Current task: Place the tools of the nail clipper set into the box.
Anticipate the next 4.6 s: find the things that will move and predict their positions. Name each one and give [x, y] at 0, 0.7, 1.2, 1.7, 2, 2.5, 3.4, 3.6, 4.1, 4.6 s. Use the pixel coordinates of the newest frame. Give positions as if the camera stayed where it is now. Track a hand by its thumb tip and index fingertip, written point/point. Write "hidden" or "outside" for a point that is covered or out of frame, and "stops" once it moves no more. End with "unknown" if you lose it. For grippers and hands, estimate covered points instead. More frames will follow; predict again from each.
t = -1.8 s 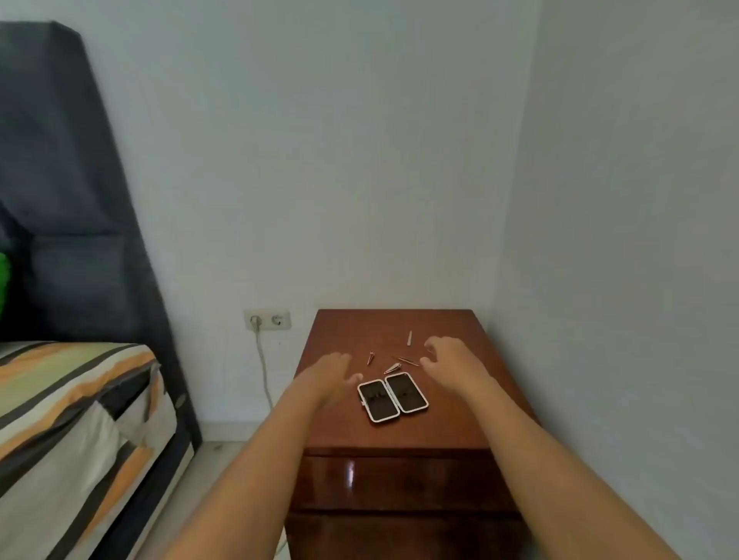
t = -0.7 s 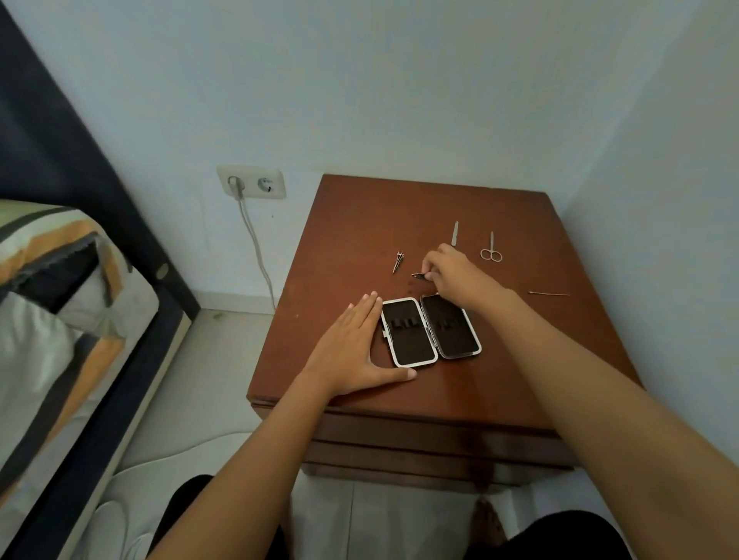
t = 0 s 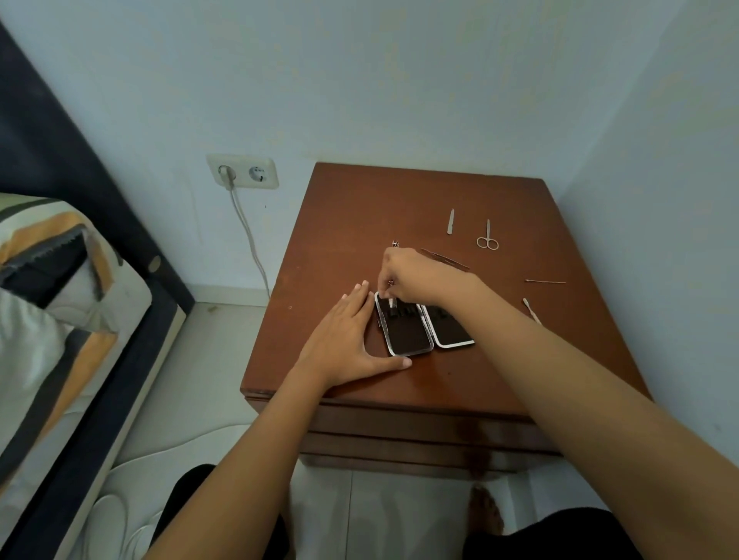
slanted nail clipper: [395, 245] [392, 251] [399, 259] [411, 312] stops
small scissors: [487, 238] [487, 238] [487, 238] [487, 238] [490, 234] [479, 239] [415, 340] [414, 337] [414, 335] [410, 332]
left hand: [413, 361]/[381, 278] [412, 362]/[377, 280] [411, 362]/[376, 280] [412, 364]/[377, 281] [412, 363]/[377, 281] [412, 365]/[381, 279] [408, 364]/[382, 283] [406, 362]/[380, 286] [405, 359]/[378, 286] [401, 351]/[382, 286]
right hand: [385, 291]/[381, 295] [398, 245]/[397, 246] [398, 254]/[390, 243] [407, 297]/[401, 294] [478, 242]/[472, 245] [483, 241]/[487, 250] [426, 348]/[429, 359] [424, 342]/[431, 354] [421, 343]/[431, 357] [416, 342]/[413, 338]

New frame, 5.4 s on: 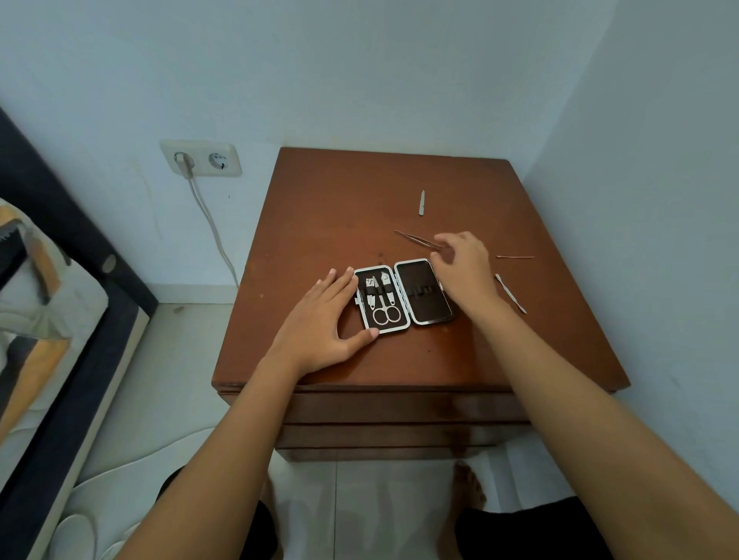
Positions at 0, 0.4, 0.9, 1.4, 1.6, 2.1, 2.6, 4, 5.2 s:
pointed metal cuticle tool: [419, 240] [419, 245] [437, 252] [424, 256] [415, 252] [420, 258] [419, 287] [424, 296] [424, 296]
flat metal tweezers: [421, 203] [421, 203] [421, 203] [421, 203] [421, 203] [421, 203] [421, 203] [448, 236] [448, 287]
right hand: [438, 252]/[435, 239] [432, 248]/[429, 253] [451, 243]/[447, 248] [427, 239]/[424, 244] [405, 235]/[408, 237] [413, 244]/[413, 229] [416, 282]/[415, 258] [458, 267]/[449, 254] [459, 290]/[462, 298]

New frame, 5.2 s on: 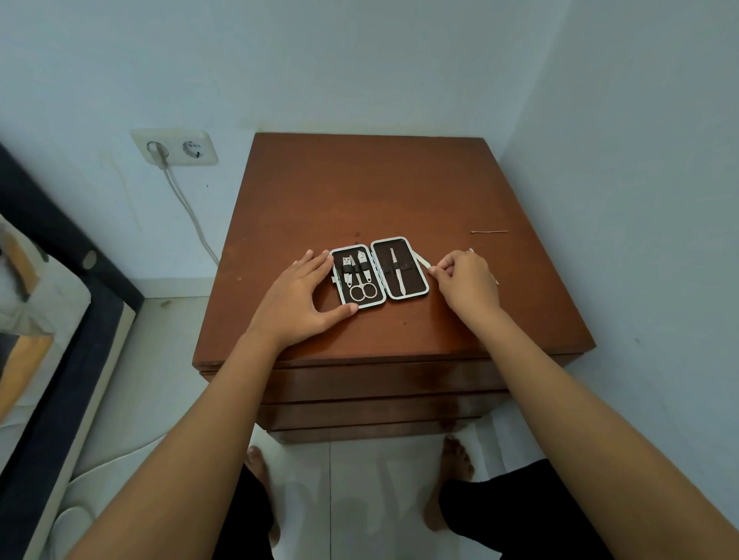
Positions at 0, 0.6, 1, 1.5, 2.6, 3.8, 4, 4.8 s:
flat metal tweezers: [424, 262] [417, 269] [396, 285] [387, 273] stops
double-ended metal cuticle pusher: [485, 267] [485, 267] [485, 267] [485, 267] [481, 267] [417, 283] [414, 283] [410, 279]
right hand: [434, 264]/[437, 272] [429, 282]/[424, 276] [403, 293]/[400, 288] [392, 298]/[393, 278] [492, 273]/[492, 278] [429, 287]/[420, 288] [423, 288]/[413, 290] [409, 292]/[409, 271]

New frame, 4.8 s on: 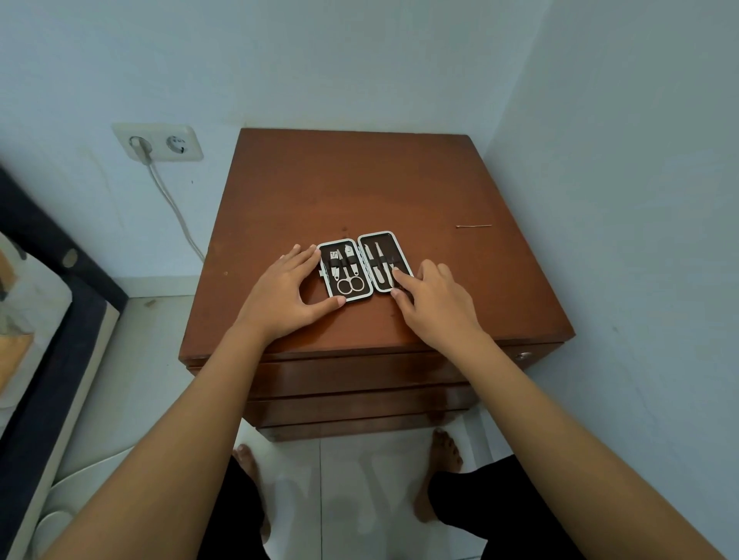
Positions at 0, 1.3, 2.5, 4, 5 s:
thin metal ear pick: [473, 225] [473, 225] [464, 236] [399, 273] [394, 268]
right hand: [395, 284]/[396, 264] [403, 285]/[402, 268] [468, 252]/[469, 235] [409, 278]/[402, 279] [394, 278]/[394, 269]

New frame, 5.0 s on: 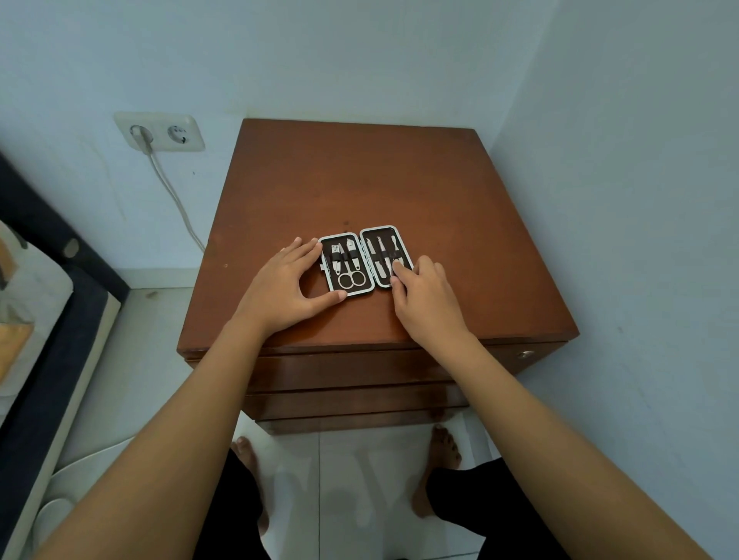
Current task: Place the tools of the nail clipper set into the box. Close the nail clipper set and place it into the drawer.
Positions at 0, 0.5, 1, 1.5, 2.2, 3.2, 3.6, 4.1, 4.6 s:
checkered manicure case: [367, 261] [367, 261] [367, 261] [367, 260] [387, 276] [383, 265] stops
wooden drawer with lock: [374, 367] [374, 367] [374, 367] [374, 367] [374, 367] [374, 367] [374, 367] [377, 371] [389, 453]
left hand: [346, 294]/[322, 237] [345, 294]/[321, 238] [346, 294]/[321, 238] [346, 294]/[322, 234] [369, 313]/[358, 274] [357, 263]/[340, 245] [319, 284]/[305, 260] [191, 360]/[197, 350] [166, 465]/[168, 438]
right hand: [396, 274]/[396, 264] [408, 283]/[402, 271] [402, 275]/[398, 272] [413, 267]/[417, 274] [430, 239]/[419, 239] [410, 265]/[418, 255] [467, 288]/[471, 273] [554, 344]/[566, 332] [592, 430]/[597, 412]

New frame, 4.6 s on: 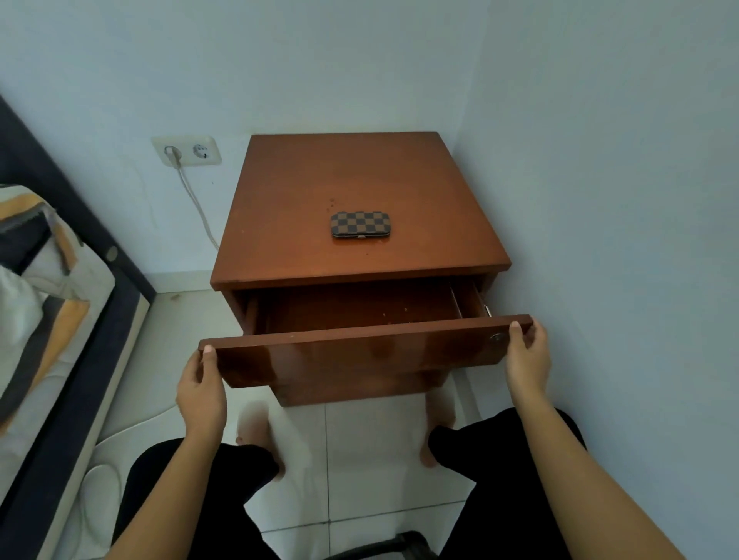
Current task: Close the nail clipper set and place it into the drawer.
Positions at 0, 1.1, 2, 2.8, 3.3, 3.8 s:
checkered manicure case: [360, 225] [348, 216] [348, 306] [347, 291] [347, 291] hidden
wooden drawer with lock: [367, 351] [372, 371] [372, 371] [372, 371] [372, 348] [366, 302]
left hand: [207, 346]/[205, 341] [299, 244]/[280, 222] [299, 246]/[282, 225] [306, 297]/[294, 276] [336, 334]/[318, 292] [334, 290]/[316, 271]
right hand: [517, 323]/[525, 316] [345, 231]/[350, 200] [347, 342]/[338, 305] [372, 323]/[377, 289] [370, 337]/[379, 287] [369, 294]/[380, 268]

